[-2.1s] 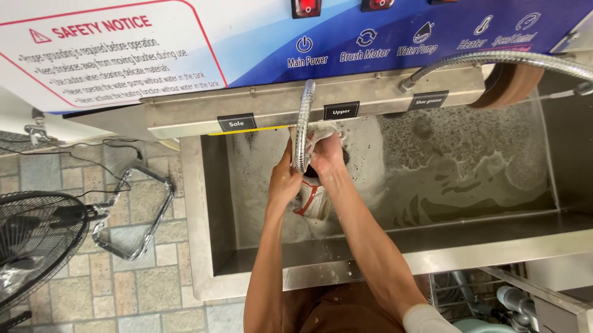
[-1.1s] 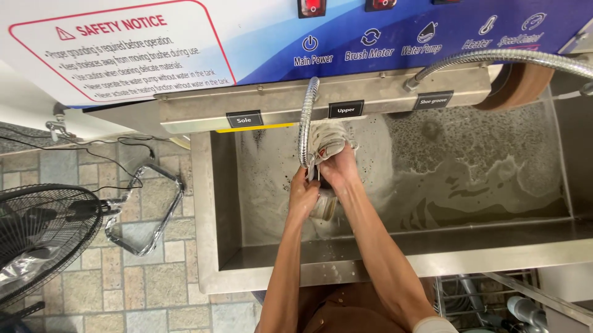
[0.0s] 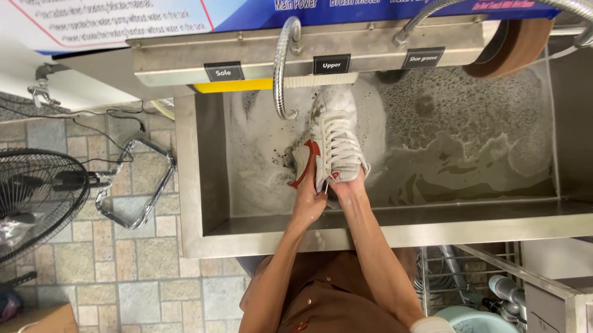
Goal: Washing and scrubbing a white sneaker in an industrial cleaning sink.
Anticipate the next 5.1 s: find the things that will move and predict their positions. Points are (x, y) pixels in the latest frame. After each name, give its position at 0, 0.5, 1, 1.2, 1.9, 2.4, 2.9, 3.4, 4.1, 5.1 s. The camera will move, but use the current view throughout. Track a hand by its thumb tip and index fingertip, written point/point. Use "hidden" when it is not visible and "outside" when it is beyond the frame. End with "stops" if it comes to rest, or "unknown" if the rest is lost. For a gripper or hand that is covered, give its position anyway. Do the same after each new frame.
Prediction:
white sneaker with red swoosh: (332, 146) (329, 148) (322, 128) (319, 123) (316, 121) (318, 116) (311, 109) (305, 112) (303, 109) (305, 116)
left hand: (320, 193)/(312, 149) (320, 195)/(310, 156) (308, 165)/(300, 129) (308, 159)/(300, 129) (306, 155)/(303, 139) (304, 136)/(301, 119) (297, 118)/(298, 114) (286, 112)/(290, 97) (293, 105)/(291, 97) (288, 128)/(285, 137)
right hand: (349, 142)/(336, 131) (341, 139)/(333, 129) (333, 111)/(324, 103) (332, 105)/(323, 98) (326, 102)/(314, 97) (333, 92)/(324, 88) (342, 79)/(327, 73) (334, 83)/(315, 75) (331, 71)/(312, 62) (324, 79)/(307, 75)

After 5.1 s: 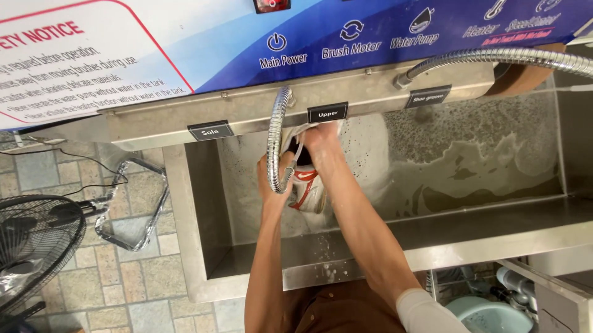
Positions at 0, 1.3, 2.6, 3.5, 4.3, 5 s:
white sneaker with red swoosh: (304, 139) (322, 150) (321, 149) (322, 174) (356, 211) (356, 204)
left hand: (288, 157)/(285, 166) (308, 191)/(300, 159) (311, 180)/(309, 154) (299, 207)/(300, 180) (317, 224)/(328, 214) (321, 218)/(329, 203)
right hand: (321, 94)/(303, 91) (333, 131)/(316, 124) (332, 135)/(317, 132) (328, 237)/(330, 215) (388, 239)/(383, 193) (375, 230)/(371, 193)

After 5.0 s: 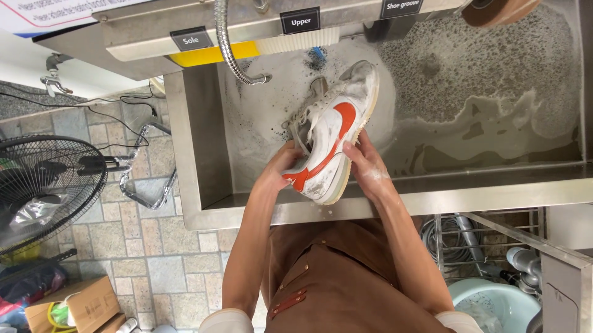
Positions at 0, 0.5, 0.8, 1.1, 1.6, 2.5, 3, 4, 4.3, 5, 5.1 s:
white sneaker with red swoosh: (335, 134) (337, 140) (337, 139) (344, 137) (347, 137) (348, 139) (348, 138) (345, 144) (346, 145) (340, 150) (345, 151)
left hand: (305, 153)/(314, 141) (312, 144)/(316, 157) (315, 156)/(317, 149) (337, 173)/(324, 151) (326, 142)/(322, 137) (325, 156)/(333, 142) (319, 153)/(324, 143) (299, 123)/(313, 147) (314, 120)/(315, 117) (305, 102)/(308, 88) (307, 99)/(311, 85)
right hand: (344, 143)/(349, 121) (357, 136)/(339, 135) (357, 141)/(344, 131) (365, 143)/(350, 138) (367, 140)/(352, 140) (369, 143)/(350, 138) (366, 143)/(346, 142) (364, 143)/(349, 144) (361, 145)/(348, 133) (358, 155)/(344, 137) (358, 154)/(343, 138)

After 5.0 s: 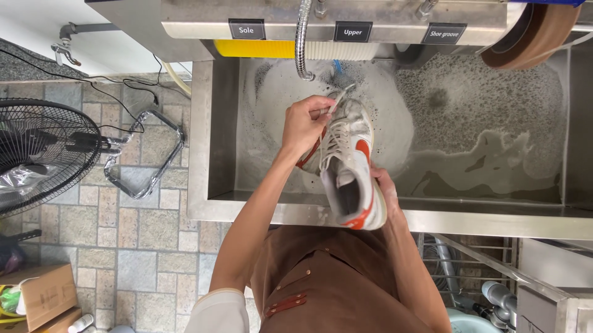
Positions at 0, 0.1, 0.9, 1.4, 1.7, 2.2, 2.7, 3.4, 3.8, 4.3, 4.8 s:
white sneaker with red swoosh: (352, 164) (357, 165) (359, 166) (335, 156) (327, 152) (322, 137) (318, 123) (317, 126) (315, 128) (311, 131) (312, 134)
left hand: (328, 113)/(333, 101) (331, 110)/(336, 99) (325, 117)/(348, 122) (316, 111)/(331, 113) (320, 108)/(324, 103) (293, 92)/(307, 93) (283, 84)/(299, 81) (283, 90)/(299, 82) (283, 89)/(297, 83) (284, 86)/(300, 88) (290, 85)/(306, 94)
right hand: (368, 170)/(355, 153) (369, 169)/(355, 153) (372, 160)/(338, 158) (361, 126)/(350, 133) (336, 125)/(348, 127) (344, 80)/(335, 75) (371, 60)/(346, 52) (376, 69)/(365, 58) (378, 69)/(364, 61) (384, 70)/(354, 55) (381, 75)/(344, 65)

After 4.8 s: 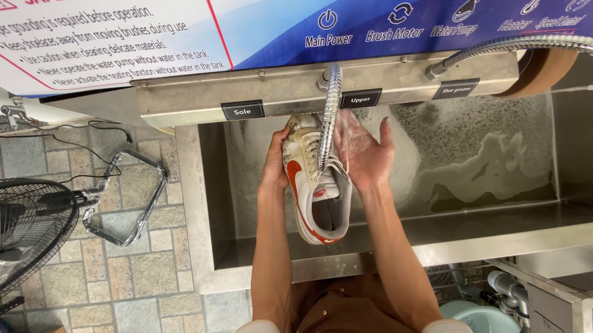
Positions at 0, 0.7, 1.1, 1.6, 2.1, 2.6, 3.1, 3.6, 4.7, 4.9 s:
white sneaker with red swoosh: (315, 176) (317, 176) (314, 176) (315, 174) (316, 173) (313, 163) (313, 167) (315, 168) (314, 174) (314, 180)
left hand: (285, 129)/(300, 131) (286, 132)/(296, 134) (279, 130)/(287, 130) (277, 128)/(292, 128) (274, 128)/(290, 125) (271, 132)/(290, 126) (271, 129)/(290, 127) (282, 131)/(303, 128) (282, 133)/(302, 130) (283, 137)/(300, 133)
right hand: (387, 118)/(345, 110) (343, 115)/(335, 114) (367, 103)/(362, 97) (345, 118)/(331, 115) (340, 113)/(327, 115) (343, 100)/(333, 100) (355, 103)/(337, 94) (337, 119)/(324, 118) (359, 102)/(349, 100) (355, 104)/(337, 101)

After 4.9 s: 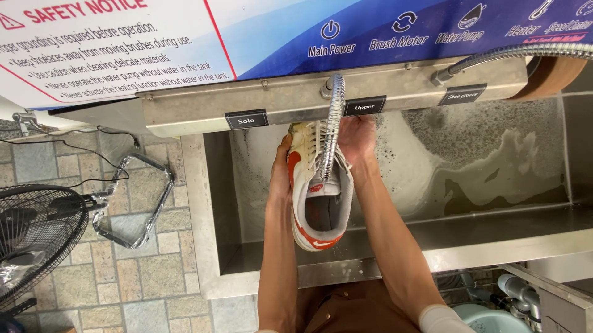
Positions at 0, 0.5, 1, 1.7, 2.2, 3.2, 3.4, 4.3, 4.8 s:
white sneaker with red swoosh: (319, 180) (318, 183) (315, 184) (318, 188) (318, 190) (317, 193) (316, 194) (301, 190) (305, 189)
left hand: (288, 138)/(305, 133) (290, 142)/(301, 131) (290, 147)/(297, 137) (297, 151)/(302, 135) (295, 152)/(294, 138) (292, 155)/(294, 143) (291, 156)/(291, 145) (282, 153)/(304, 155) (285, 151)/(298, 146)
right hand: (360, 103)/(342, 100) (358, 102)/(337, 96) (357, 106)/(341, 97) (343, 117)/(338, 114) (355, 119)/(341, 117) (350, 121)/(330, 114) (357, 122)/(345, 114) (369, 101)/(357, 90) (362, 110)/(331, 114)

